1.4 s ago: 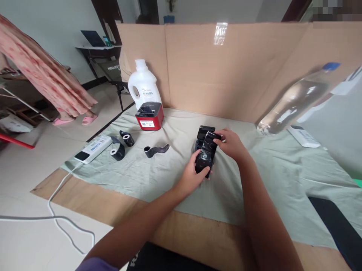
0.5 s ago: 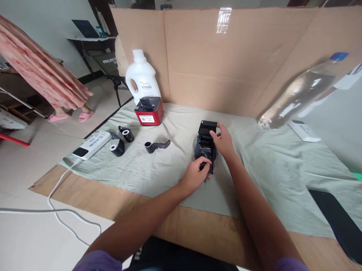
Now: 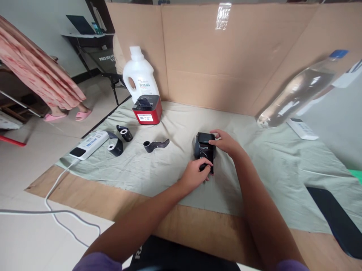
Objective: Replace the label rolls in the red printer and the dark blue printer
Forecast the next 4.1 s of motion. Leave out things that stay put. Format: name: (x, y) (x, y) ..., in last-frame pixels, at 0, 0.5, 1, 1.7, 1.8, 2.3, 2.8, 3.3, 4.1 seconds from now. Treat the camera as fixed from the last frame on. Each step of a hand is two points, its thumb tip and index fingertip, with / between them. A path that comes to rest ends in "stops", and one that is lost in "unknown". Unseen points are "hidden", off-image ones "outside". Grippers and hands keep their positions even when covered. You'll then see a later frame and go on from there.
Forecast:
dark blue label printer: (204, 149) (205, 147) (205, 148) (239, 128) (254, 127) (272, 139) (276, 141) stops
black label roll: (205, 157) (206, 156) (205, 155) (245, 136) (262, 135) (277, 145) (283, 146) (282, 146) (286, 145)
left hand: (210, 167)/(213, 167) (210, 166)/(214, 161) (197, 151)/(196, 142) (237, 134)/(233, 121) (253, 132)/(249, 120) (268, 144)/(269, 133) (274, 147)/(275, 137) (269, 148)/(271, 137) (143, 104)/(138, 96)
right hand: (210, 141)/(210, 134) (209, 142)/(210, 135) (218, 145)/(213, 139) (245, 141)/(251, 126) (260, 141)/(266, 127) (279, 150)/(282, 138) (282, 151)/(287, 139) (284, 153)/(288, 142) (237, 134)/(233, 128)

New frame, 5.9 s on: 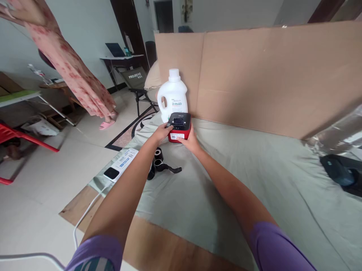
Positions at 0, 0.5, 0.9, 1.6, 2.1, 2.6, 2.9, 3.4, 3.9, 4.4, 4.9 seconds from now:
red and black label printer: (179, 127) (244, 156) (257, 171) (256, 173) (257, 172) (254, 173) stops
left hand: (175, 126)/(175, 125) (235, 162)/(226, 143) (250, 181)/(240, 160) (254, 190)/(238, 164) (255, 191)/(240, 165) (244, 168)/(241, 146) (243, 169)/(236, 147) (243, 170)/(236, 148) (246, 167)/(242, 152) (244, 167)/(245, 156) (242, 168)/(247, 167)
right hand: (176, 139)/(187, 122) (240, 175)/(255, 151) (257, 193)/(276, 169) (256, 194)/(283, 173) (260, 195)/(289, 173) (267, 195)/(284, 174) (267, 195)/(278, 175) (267, 194)/(279, 175) (267, 195)/(286, 172) (291, 179)/(278, 162) (259, 163)/(248, 161)

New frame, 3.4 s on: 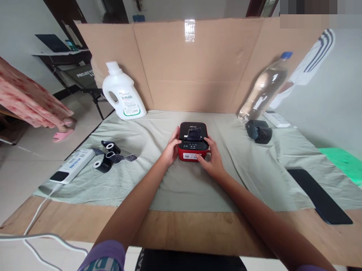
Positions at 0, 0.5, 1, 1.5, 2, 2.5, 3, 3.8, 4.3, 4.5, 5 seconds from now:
black and white label roll: hidden (193, 136) (193, 132) (193, 139) (190, 133) (141, 122) (126, 136) stops
black label roll: (113, 148) (113, 148) (113, 148) (113, 148) (113, 148) (113, 148) (113, 148) (116, 145) (160, 130) (177, 125) (186, 125)
left hand: (181, 141)/(179, 126) (181, 138)/(182, 128) (180, 139)/(183, 130) (181, 140)/(186, 139) (181, 141)/(186, 137) (180, 138)/(185, 133) stops
right hand: (198, 155)/(204, 138) (198, 155)/(207, 135) (207, 138)/(203, 129) (196, 134)/(190, 135) (194, 135)/(193, 133) (145, 123)/(141, 116) (126, 139)/(128, 135) (115, 145)/(113, 142) (161, 132)/(163, 126) (179, 128)/(180, 122) (191, 122)/(190, 120)

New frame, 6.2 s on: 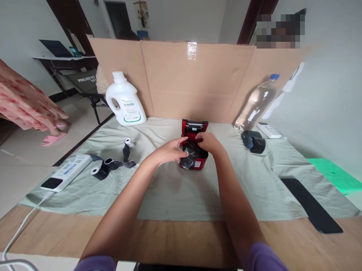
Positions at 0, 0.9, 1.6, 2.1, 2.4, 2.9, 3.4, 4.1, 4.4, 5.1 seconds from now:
red and black label printer: (193, 151) (193, 151) (192, 151) (193, 150) (193, 150) (193, 150) (193, 150) (193, 150) (192, 148) (133, 122)
black label roll: (192, 151) (193, 164) (192, 161) (192, 160) (194, 166) (193, 167) (191, 160) (192, 162) (190, 162) (131, 132)
left hand: (190, 156)/(189, 141) (191, 173)/(182, 166) (183, 145)/(175, 153) (190, 153)/(179, 163) (195, 164)/(182, 174) (193, 169)/(182, 180) (179, 145)/(175, 154) (182, 145)/(178, 149) (180, 151)/(184, 149) (121, 121)/(123, 124)
right hand: (201, 144)/(196, 142) (205, 145)/(206, 136) (205, 147)/(204, 137) (206, 146)/(204, 139) (207, 144)/(204, 138) (206, 144)/(205, 138) (206, 147)/(204, 138) (207, 147)/(204, 141) unknown

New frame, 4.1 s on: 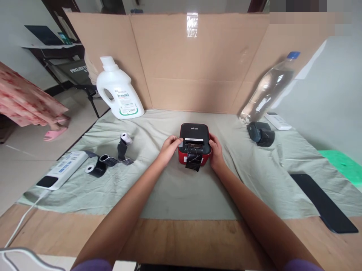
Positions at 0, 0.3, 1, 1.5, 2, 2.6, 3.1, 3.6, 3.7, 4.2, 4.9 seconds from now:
dark blue label printer: (261, 134) (261, 134) (261, 134) (261, 134) (261, 134) (261, 134) (261, 134) (261, 134) (261, 134) (261, 133) (205, 145)
red and black label printer: (195, 145) (194, 143) (130, 115) (132, 121) stops
black label roll: (266, 138) (266, 138) (266, 138) (266, 138) (266, 138) (266, 138) (266, 138) (268, 138) (271, 137) (267, 135) (207, 149)
black and white label roll: (126, 139) (126, 139) (126, 139) (126, 139) (126, 139) (126, 139) (126, 139) (123, 143) (123, 144) (121, 147) (121, 150)
black label roll: (194, 158) (191, 158) (127, 126) (130, 127) (129, 128) (125, 131) stops
left hand: (183, 140)/(178, 144) (180, 146)/(184, 144) (116, 114)/(118, 117) (118, 120)/(121, 122) (116, 121)/(116, 128) (125, 141)/(121, 143) (120, 136)/(117, 135) (136, 140)/(128, 133) (128, 140)/(114, 132) (124, 148)/(118, 142) (174, 160)/(177, 149)

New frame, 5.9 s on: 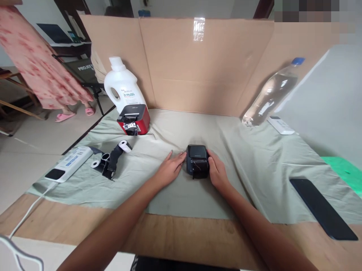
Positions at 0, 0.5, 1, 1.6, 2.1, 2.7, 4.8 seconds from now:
dark blue label printer: (197, 161) (197, 161) (196, 161) (197, 160) (196, 157) (198, 160) (197, 150)
black label roll: (200, 169) (199, 168) (198, 168) (199, 168) (198, 161) (187, 139) (112, 161)
black label roll: (98, 165) (98, 165) (98, 165) (98, 165) (98, 165) (98, 165) (133, 147)
left hand: (180, 163)/(188, 153) (178, 164)/(189, 155) (181, 163)/(188, 155) (189, 159)/(190, 149) (190, 159)/(189, 149) (189, 158)/(189, 150) (186, 159)/(188, 152)
right hand: (210, 156)/(206, 148) (208, 156)/(204, 149) (208, 156)/(204, 149) (209, 155)/(204, 145) (200, 151)/(199, 150) (183, 131)/(184, 131) (131, 140)/(139, 147)

